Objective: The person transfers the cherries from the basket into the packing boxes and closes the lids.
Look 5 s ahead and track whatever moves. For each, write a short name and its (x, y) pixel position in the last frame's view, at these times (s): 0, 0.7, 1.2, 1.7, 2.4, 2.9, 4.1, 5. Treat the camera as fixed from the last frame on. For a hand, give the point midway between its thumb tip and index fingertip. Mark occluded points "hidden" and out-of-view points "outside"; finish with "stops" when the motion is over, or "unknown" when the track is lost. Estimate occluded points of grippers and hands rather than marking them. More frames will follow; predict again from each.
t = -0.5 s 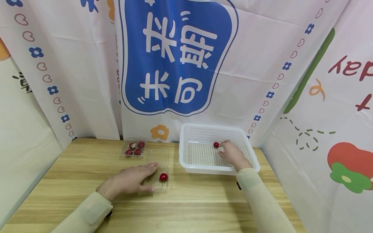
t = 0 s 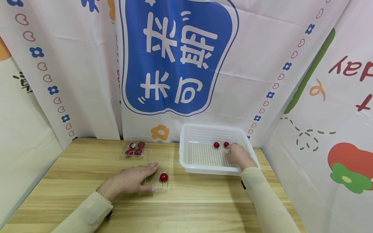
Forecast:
red cherry: hidden (231, 151) (230, 154) (223, 153) (207, 153) (197, 153) (170, 167) (161, 181)
right hand: (220, 152) (222, 153) (224, 157) (216, 156) (200, 154) (190, 154) (163, 169) (157, 182)

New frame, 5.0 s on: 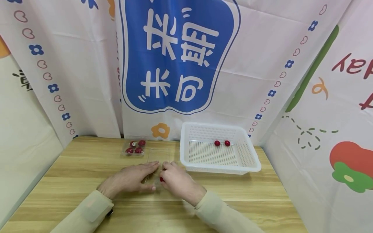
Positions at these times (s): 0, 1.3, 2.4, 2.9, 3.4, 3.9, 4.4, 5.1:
right hand: (157, 181) (162, 164) (192, 148) (200, 148) (205, 147) stops

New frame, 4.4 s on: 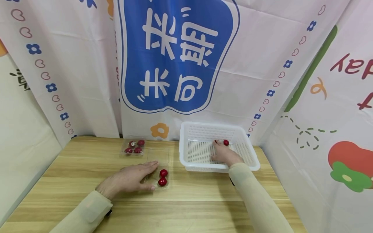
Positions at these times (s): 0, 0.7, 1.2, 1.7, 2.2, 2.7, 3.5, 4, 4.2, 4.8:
red cherry: (216, 142) (215, 141) (215, 147) (216, 152) (212, 149) (205, 148) (191, 149) (181, 153) (177, 155) (167, 166)
right hand: (207, 149) (207, 148) (207, 149) (210, 154) (204, 151) (197, 149) (183, 150) (172, 154) (168, 157) (158, 167)

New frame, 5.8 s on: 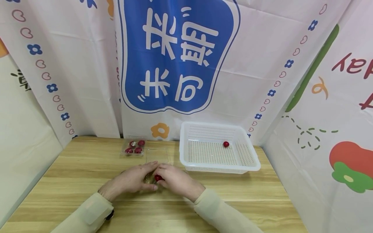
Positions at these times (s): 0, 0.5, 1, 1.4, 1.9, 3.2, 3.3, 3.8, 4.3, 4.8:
red cherry: (226, 144) (226, 144) (226, 144) (226, 144) (226, 144) hidden hidden hidden (223, 150) (221, 151)
right hand: (151, 179) (151, 175) (161, 163) (174, 153) (189, 146) (211, 144) (212, 144) (215, 148) (217, 152) (215, 153)

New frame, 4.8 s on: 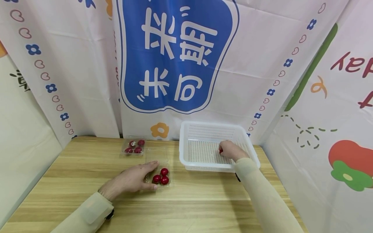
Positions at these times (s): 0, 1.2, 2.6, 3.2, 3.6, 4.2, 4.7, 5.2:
clear plastic clamshell box: (159, 173) (159, 173) (159, 173) (159, 173) (159, 173) (155, 178) (152, 184) (152, 186)
red cherry: (164, 181) (164, 181) (164, 181) (164, 181) (164, 181) (162, 187) (158, 191) (159, 193)
red cherry: (157, 179) (157, 179) (157, 179) (157, 179) (157, 179) (154, 186) (149, 190) (150, 191)
red cherry: (221, 151) (195, 148) (168, 160) (160, 167) (158, 170) (150, 176) (145, 182) (146, 183)
right hand: (215, 153) (189, 148) (162, 160) (154, 167) (152, 170) (151, 176) (155, 185) (157, 186)

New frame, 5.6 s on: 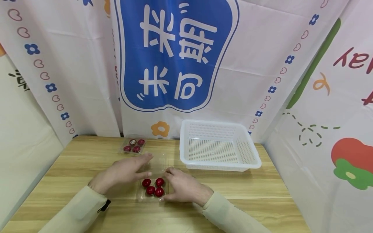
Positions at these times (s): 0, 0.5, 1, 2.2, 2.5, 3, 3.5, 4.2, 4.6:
left hand: (149, 164) (152, 153) (154, 156) (152, 149) (152, 150) (151, 158) (153, 171) (154, 182) (154, 183)

